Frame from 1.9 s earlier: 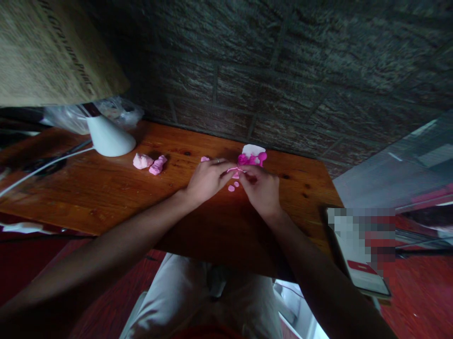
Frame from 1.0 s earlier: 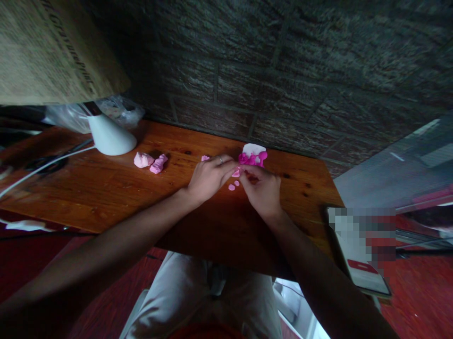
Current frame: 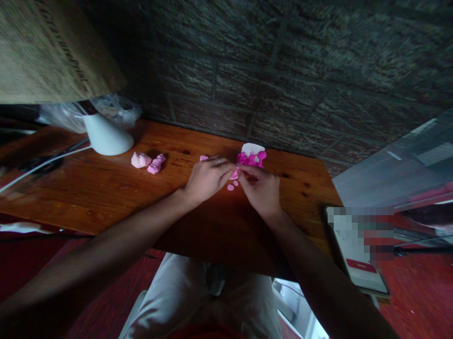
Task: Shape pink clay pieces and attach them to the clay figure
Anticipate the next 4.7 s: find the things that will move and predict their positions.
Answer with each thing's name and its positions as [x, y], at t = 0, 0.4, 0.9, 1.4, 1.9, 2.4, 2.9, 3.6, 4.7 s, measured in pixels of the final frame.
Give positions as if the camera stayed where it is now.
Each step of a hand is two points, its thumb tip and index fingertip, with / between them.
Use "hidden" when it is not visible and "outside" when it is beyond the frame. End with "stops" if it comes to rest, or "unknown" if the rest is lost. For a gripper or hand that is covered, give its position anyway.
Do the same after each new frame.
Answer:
pink clay disc with magenta center: [235, 173] [235, 174] [232, 170] [237, 173] [236, 174] [235, 174] [235, 174] [235, 173] [240, 163]
left hand: [235, 170]/[236, 170] [234, 171]/[238, 165] [230, 166]/[233, 170] [233, 169]/[237, 169] [235, 171]/[239, 171] [237, 171]/[238, 170] [237, 171]/[237, 171] [234, 169]/[239, 168] [237, 165]/[240, 159]
right hand: [239, 171]/[235, 168] [240, 172]/[234, 167] [236, 174]/[233, 168] [241, 172]/[238, 168] [240, 173]/[234, 170] [239, 171]/[235, 169] [239, 172]/[235, 169] [238, 172]/[234, 166] [246, 166]/[244, 162]

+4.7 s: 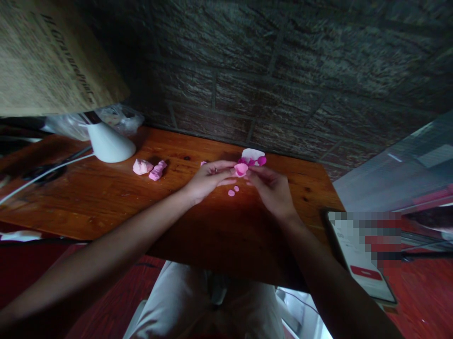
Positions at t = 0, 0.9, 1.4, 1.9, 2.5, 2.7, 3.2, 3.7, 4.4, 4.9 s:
pink clay disc with magenta center: [241, 169] [240, 175] [240, 173] [239, 173] [236, 178] [236, 179] [236, 179] [236, 180] [240, 176] [241, 198]
left hand: [238, 172]/[241, 165] [242, 182]/[240, 176] [236, 185]/[239, 160] [236, 184]/[238, 168] [234, 187]/[236, 186] [235, 183]/[235, 185] [236, 181]/[229, 184] [235, 185]/[231, 184] [235, 175]/[238, 170] [240, 205]/[246, 197]
right hand: [247, 172]/[244, 167] [245, 178]/[240, 171] [242, 182]/[240, 175] [239, 182]/[238, 175] [242, 185]/[236, 177] [238, 189]/[235, 181] [239, 184]/[239, 185] [237, 186]/[233, 184] [241, 182]/[238, 182] [241, 209]/[233, 208]

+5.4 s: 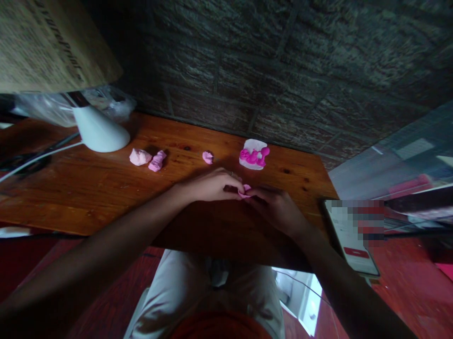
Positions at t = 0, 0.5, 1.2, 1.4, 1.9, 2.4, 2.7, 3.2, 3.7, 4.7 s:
left hand: [243, 200]/[244, 201] [244, 198]/[243, 200] [244, 197]/[243, 199] [245, 197]/[243, 198] [240, 198]/[242, 197] [239, 197]/[244, 198] [239, 195]/[248, 198] [240, 197]/[244, 199] [242, 198]/[246, 200] [236, 189]/[243, 186]
right hand: [247, 200]/[240, 198] [246, 198]/[242, 197] [247, 198]/[243, 197] [247, 198]/[243, 197] [248, 200]/[240, 197] [248, 199]/[242, 195] [247, 200]/[241, 198] [247, 200]/[241, 198] [248, 201]/[241, 198] [257, 194]/[254, 185]

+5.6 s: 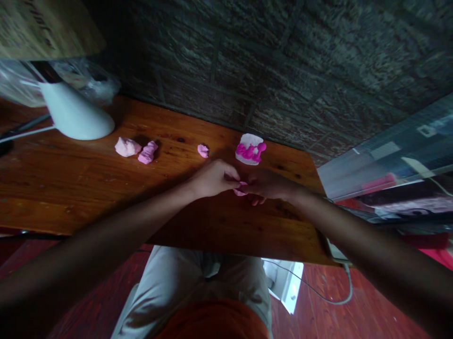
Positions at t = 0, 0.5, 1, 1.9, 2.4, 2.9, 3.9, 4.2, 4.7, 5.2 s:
pink clay disc with magenta center: [241, 189] [241, 190] [242, 191] [242, 192] [249, 189] [255, 197] [246, 206] stops
small pink clay lump: [203, 151] [203, 151] [203, 151] [203, 151] [203, 151] [203, 151] [205, 152] [210, 151] [234, 163] [232, 169]
left hand: [242, 185]/[242, 190] [241, 186]/[241, 189] [242, 187]/[242, 192] [242, 187]/[240, 191] [247, 181]/[246, 185] [249, 194]/[256, 190] [220, 158]/[222, 151] [216, 159]/[216, 152] [244, 168]/[241, 163] [237, 171]/[235, 168]
right hand: [232, 190]/[240, 197] [235, 192]/[244, 199] [236, 194]/[244, 199] [238, 194]/[247, 197] [242, 191]/[247, 195] [252, 200]/[247, 196] [247, 171]/[246, 175] [240, 159]/[236, 159] [240, 165]/[235, 163] [260, 154]/[258, 152]

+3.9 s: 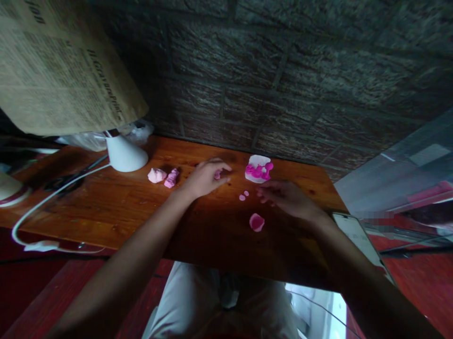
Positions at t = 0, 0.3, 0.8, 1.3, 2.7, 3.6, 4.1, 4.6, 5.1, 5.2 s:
pink clay disc with magenta center: [256, 222] [256, 222] [256, 222] [256, 222] [254, 204] [250, 203] [248, 199] [252, 188] [250, 186] [249, 184]
small pink clay lump: [218, 174] [224, 173] [248, 183] [245, 190] hidden hidden hidden hidden hidden hidden
left hand: [231, 180]/[232, 173] [228, 180]/[228, 174] [252, 188]/[250, 184] [246, 191]/[245, 189] [254, 207]/[258, 205] [253, 206]/[254, 202] [257, 201]/[255, 197] [256, 192]/[253, 187] [255, 190]/[251, 183] [254, 188]/[250, 182]
right hand: [256, 190]/[256, 194] [249, 179]/[246, 180] [249, 185]/[245, 183] [268, 174]/[266, 172] [264, 184]/[260, 179] [254, 203]/[252, 203] [254, 199]/[251, 198] [254, 187]/[248, 185] [254, 183]/[247, 185] [256, 180]/[249, 180]

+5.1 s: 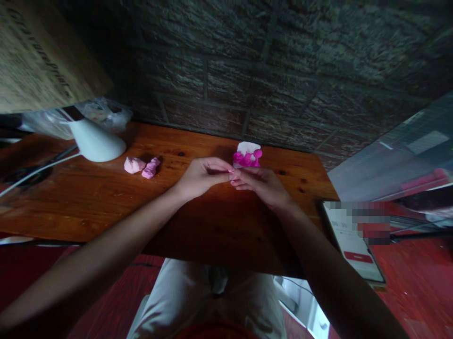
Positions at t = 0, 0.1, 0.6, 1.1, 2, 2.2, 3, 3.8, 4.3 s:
left hand: [237, 178]/[234, 171] [236, 176]/[233, 169] [235, 172]/[233, 161] [236, 171]/[232, 159] [232, 166]/[231, 157] [233, 167]/[232, 158] [234, 170]/[233, 158] [231, 167]/[232, 158] [236, 169]/[235, 162]
right hand: [235, 170]/[231, 173] [238, 167]/[233, 168] [233, 172]/[231, 165] stops

